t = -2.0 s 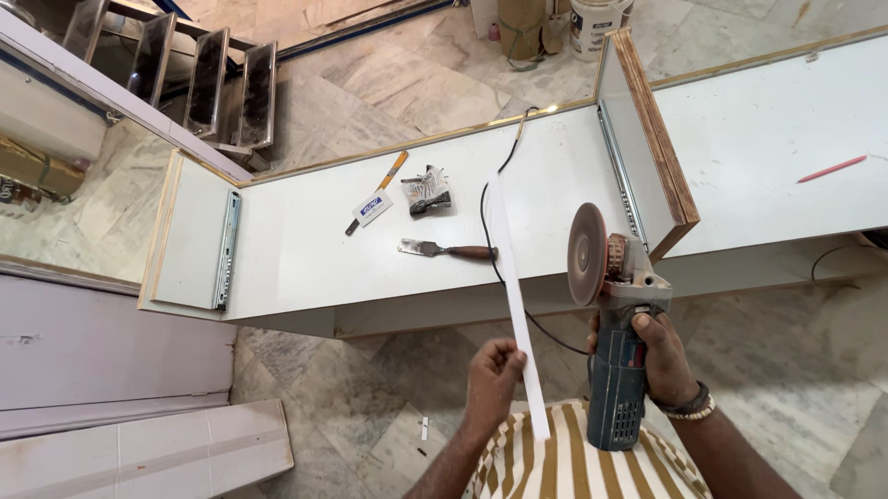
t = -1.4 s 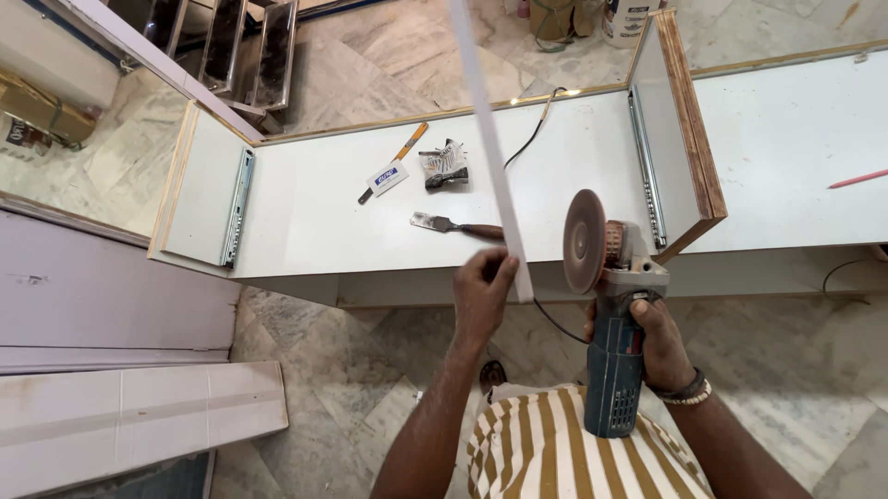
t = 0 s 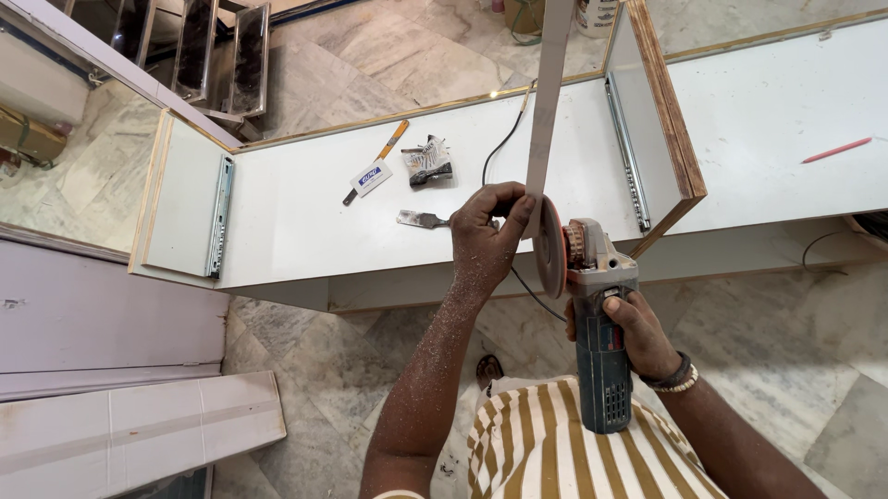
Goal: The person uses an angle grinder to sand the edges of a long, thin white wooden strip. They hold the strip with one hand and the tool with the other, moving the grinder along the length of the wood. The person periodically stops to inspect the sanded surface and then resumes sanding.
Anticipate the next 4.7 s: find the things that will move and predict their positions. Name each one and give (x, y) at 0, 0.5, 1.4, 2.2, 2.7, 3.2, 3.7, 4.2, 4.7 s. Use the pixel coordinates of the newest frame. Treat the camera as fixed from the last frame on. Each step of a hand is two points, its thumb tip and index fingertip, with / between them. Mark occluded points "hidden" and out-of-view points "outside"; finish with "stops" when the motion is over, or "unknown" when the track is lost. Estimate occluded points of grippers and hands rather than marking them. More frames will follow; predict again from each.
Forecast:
long thin white strip with printed back: (547, 97) (546, 99) (546, 132) (546, 119) (522, 119) (513, 140) (504, 156) (541, 187) (549, 181)
left hand: (530, 199)/(526, 192) (530, 194)/(525, 188) (525, 250)/(522, 244) (528, 228)/(526, 221) (522, 223)/(521, 218) (509, 231)/(503, 220) (506, 232)/(509, 234) (532, 280)/(530, 281) (536, 271)/(534, 273)

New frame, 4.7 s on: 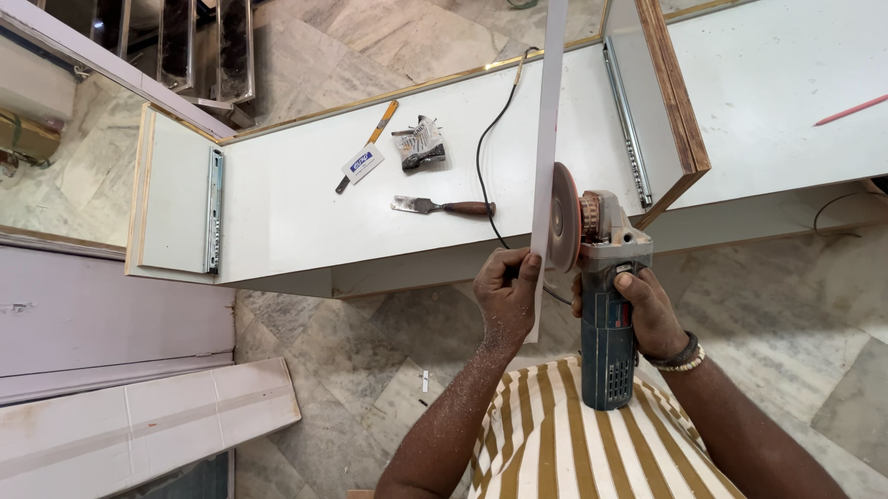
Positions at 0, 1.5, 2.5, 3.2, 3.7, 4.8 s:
angle grinder with sanding disc: (606, 288) (611, 288) (610, 289) (612, 288) (617, 277) (539, 184)
long thin white strip with printed back: (545, 159) (543, 153) (547, 139) (555, 119) (386, 221) (482, 219)
left hand: (535, 255)/(533, 256) (531, 229)/(527, 222) (541, 216)/(536, 211) (545, 190)/(539, 186) (430, 279)/(439, 283) (528, 238)/(504, 247)
right hand: (622, 279)/(581, 272) (627, 279)/(586, 271) (622, 280)/(587, 270) (624, 277)/(591, 266) (633, 262)/(598, 259) (543, 178)/(529, 191)

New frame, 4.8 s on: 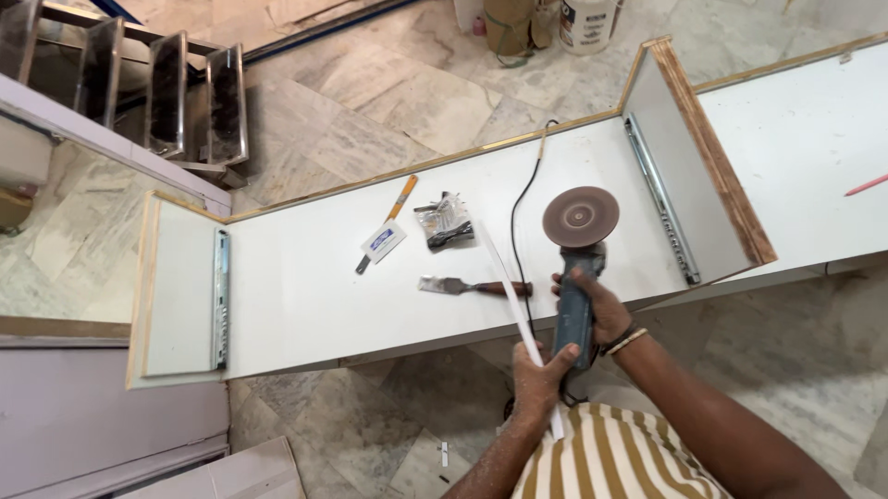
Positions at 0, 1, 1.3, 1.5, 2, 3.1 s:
angle grinder with sanding disc: (577, 280) (601, 245) (607, 252) (596, 258) (596, 258) hidden
long thin white strip with printed back: (520, 319) (507, 273) (513, 273) (508, 304) (393, 384) (198, 284)
left hand: (576, 345)/(542, 345) (521, 307)/(537, 306) (512, 324)/(524, 326) (496, 360)/(508, 367) (360, 481)/(367, 482) (213, 358)/(194, 348)
right hand: (579, 274)/(560, 280) (591, 264)/(605, 254) (603, 277)/(638, 257) (551, 317)/(548, 302) (387, 359)/(392, 365) (199, 228)/(202, 228)

